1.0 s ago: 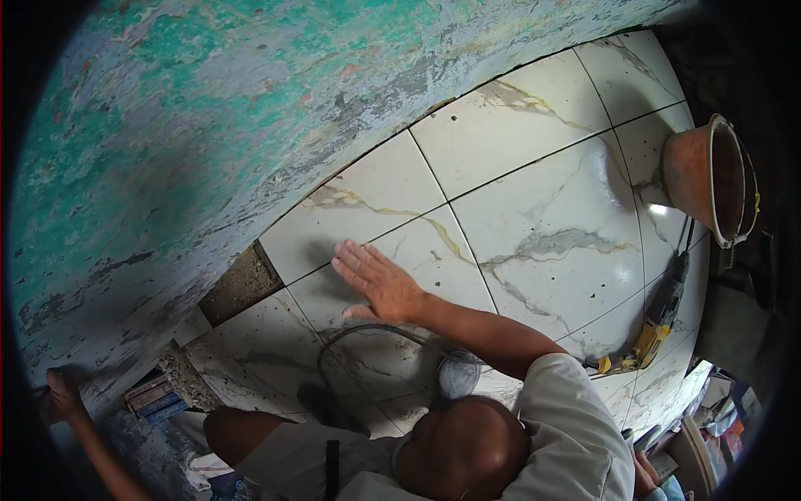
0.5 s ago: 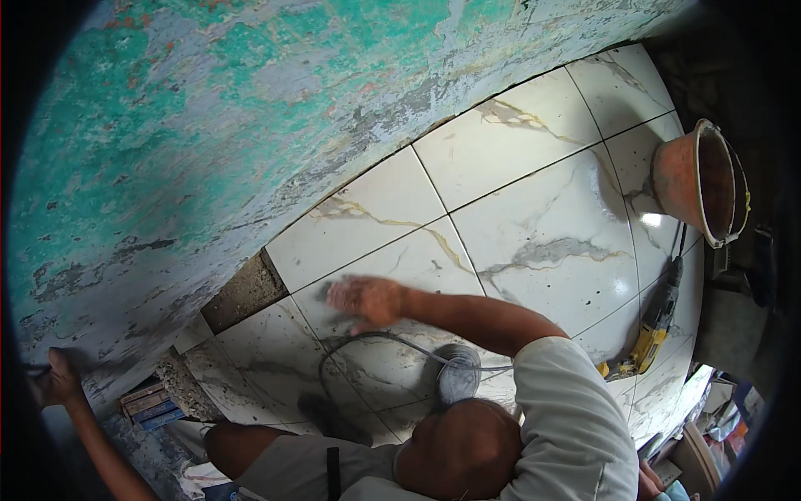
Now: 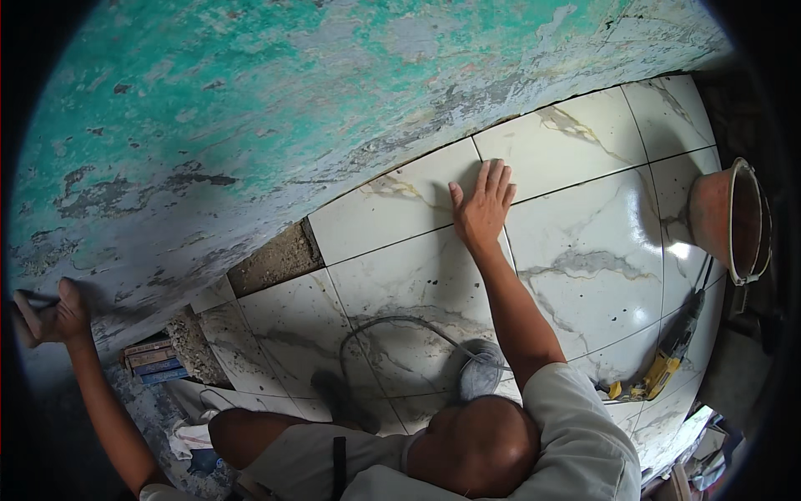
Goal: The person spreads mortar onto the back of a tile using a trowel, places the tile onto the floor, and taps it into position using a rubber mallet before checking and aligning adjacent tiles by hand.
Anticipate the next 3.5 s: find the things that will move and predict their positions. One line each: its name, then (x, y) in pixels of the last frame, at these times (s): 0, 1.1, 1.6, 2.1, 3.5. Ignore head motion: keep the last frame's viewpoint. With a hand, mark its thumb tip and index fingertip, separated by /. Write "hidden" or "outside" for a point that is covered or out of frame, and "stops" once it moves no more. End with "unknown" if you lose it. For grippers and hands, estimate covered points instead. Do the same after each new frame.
right hand: (446, 186)/(480, 162) (425, 245)/(420, 230) (505, 277)/(523, 270) (499, 246)/(495, 235) (230, 232)/(200, 232)

